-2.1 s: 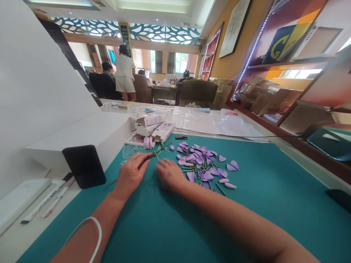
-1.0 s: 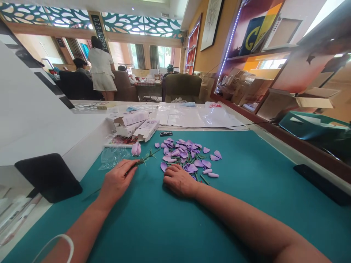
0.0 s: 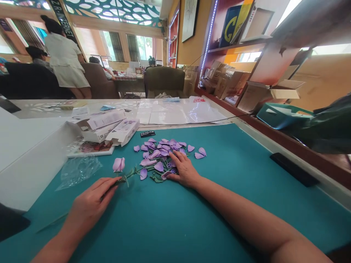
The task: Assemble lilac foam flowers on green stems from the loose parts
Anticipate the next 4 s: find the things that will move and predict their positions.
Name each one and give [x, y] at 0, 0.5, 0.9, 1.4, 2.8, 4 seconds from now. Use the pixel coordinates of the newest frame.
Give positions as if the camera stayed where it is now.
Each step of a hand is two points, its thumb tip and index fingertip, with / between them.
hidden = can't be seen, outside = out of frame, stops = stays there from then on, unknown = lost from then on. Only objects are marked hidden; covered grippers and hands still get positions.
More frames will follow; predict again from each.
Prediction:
green stem with lilac bud: [112, 183] [115, 185] [117, 189] [118, 192] [113, 197] [106, 201]
left hand: [116, 190]/[123, 181] [118, 189]/[124, 181] [119, 190]/[127, 183] [122, 191]/[128, 186] [134, 189]/[143, 175] [138, 188]/[140, 179]
right hand: [167, 178]/[169, 154] [188, 148]/[189, 143] [156, 167]/[153, 169] [150, 178]/[149, 183] [156, 173]/[153, 172] [170, 165]/[169, 163]

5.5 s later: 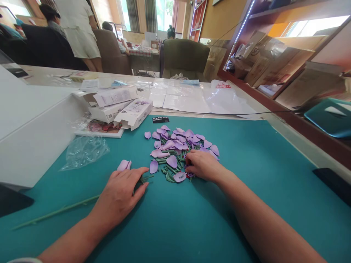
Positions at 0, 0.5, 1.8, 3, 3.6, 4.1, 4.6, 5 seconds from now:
small purple flower hub: [188, 160] [185, 163] [178, 192] [169, 186] [173, 183] stops
left hand: [146, 183]/[148, 171] [146, 184]/[149, 171] [181, 190]/[175, 194] [175, 184]/[177, 187] [174, 183]/[180, 184] [173, 186]/[181, 181] [174, 192]/[181, 181] [173, 193]/[179, 181]
right hand: [187, 170]/[188, 167] [185, 165]/[186, 164] [195, 176]/[190, 176] [172, 185]/[164, 183] [177, 186]/[178, 188] stops

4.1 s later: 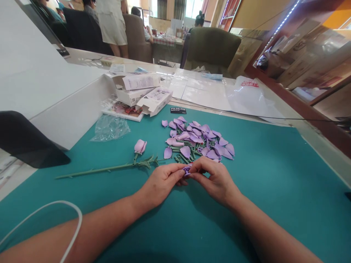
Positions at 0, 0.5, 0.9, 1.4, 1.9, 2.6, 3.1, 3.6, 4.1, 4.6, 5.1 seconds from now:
green stem with lilac bud: [128, 166] [128, 166] [128, 166] [128, 166] [128, 166] [128, 166] [130, 166] [130, 166] [133, 164] [134, 163] [136, 161]
small purple flower hub: [187, 170] [186, 171] [187, 171] [184, 172] [182, 176] [194, 166] [172, 153] [168, 159] stops
left hand: [187, 171]/[194, 170] [187, 178]/[194, 169] [186, 178]/[192, 169] [191, 173]/[189, 174] [195, 180]/[188, 182] [161, 165]/[164, 160] [160, 167]/[161, 158] [159, 163]/[159, 163] [161, 161]/[158, 166] stops
right hand: [189, 173]/[191, 176] [190, 172]/[191, 176] [189, 172]/[191, 177] [190, 176]/[181, 172] [188, 180]/[184, 186] [191, 169]/[188, 162] [169, 157]/[173, 152] [165, 164]/[168, 158] [164, 164]/[167, 158] [163, 166]/[167, 158] [163, 168]/[167, 159]

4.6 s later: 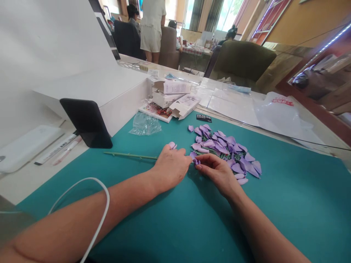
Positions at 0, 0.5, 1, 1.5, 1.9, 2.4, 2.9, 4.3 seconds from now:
small purple flower hub: [197, 162] [196, 162] [197, 161] [197, 158] [196, 158] stops
pale lilac petal: hidden hidden hidden [245, 180] [245, 180] [243, 178] [239, 179] [204, 160]
left hand: [188, 162]/[185, 167] [187, 162]/[185, 168] [187, 161]/[185, 166] [188, 159]/[185, 164] [190, 157]/[186, 163] [188, 155]/[187, 159] stops
right hand: [194, 166]/[195, 160] [193, 168]/[195, 161] [193, 167]/[195, 159] [196, 163]/[198, 160] [200, 160]/[199, 157] [247, 178]/[241, 176] [241, 180]/[241, 183] [203, 162]/[200, 160]

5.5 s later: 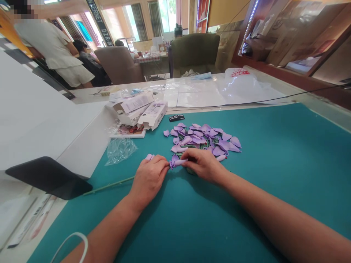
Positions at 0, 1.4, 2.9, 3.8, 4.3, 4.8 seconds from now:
lilac petal: hidden hidden [194, 143] [180, 159] stops
left hand: [168, 164]/[170, 168] [168, 165]/[170, 167] [166, 164]/[170, 163] [173, 165]/[172, 157] [170, 165]/[172, 157] [170, 164]/[172, 160]
right hand: [184, 163]/[183, 163] [235, 128]/[233, 130] [195, 144]/[200, 148] [186, 163]/[189, 166] [184, 165]/[182, 167] [184, 164]/[180, 165]

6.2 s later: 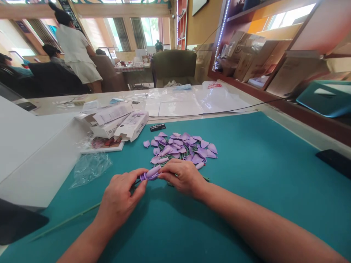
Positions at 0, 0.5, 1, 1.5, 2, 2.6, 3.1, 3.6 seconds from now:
green stem with lilac bud: [109, 199] [106, 200] [106, 200] [107, 200] [112, 199] [116, 202] stops
small purple flower hub: [144, 178] [143, 177] [144, 178] [145, 178] [146, 180] [148, 186] stops
pale lilac petal: [154, 176] [155, 176] [156, 177] [156, 178] [157, 181] [162, 187] stops
lilac petal: [153, 172] [153, 171] [154, 173] [155, 174] [157, 176] [160, 182] stops
lilac petal: hidden [196, 139] [190, 142] [180, 145] [171, 157] [165, 173] [162, 176] [162, 177]
left hand: [146, 180]/[148, 173] [145, 179]/[148, 174] [145, 182]/[148, 174] [144, 182]/[148, 176] [146, 184]/[151, 177] [150, 190]/[154, 182] [151, 192]/[155, 184] [150, 192]/[154, 185]
right hand: [158, 174]/[158, 175] [202, 138]/[197, 137] [191, 144]/[190, 147] [178, 147]/[185, 149] [171, 160]/[166, 153] [166, 170]/[167, 173] [168, 171]/[167, 175] [168, 172]/[168, 176]

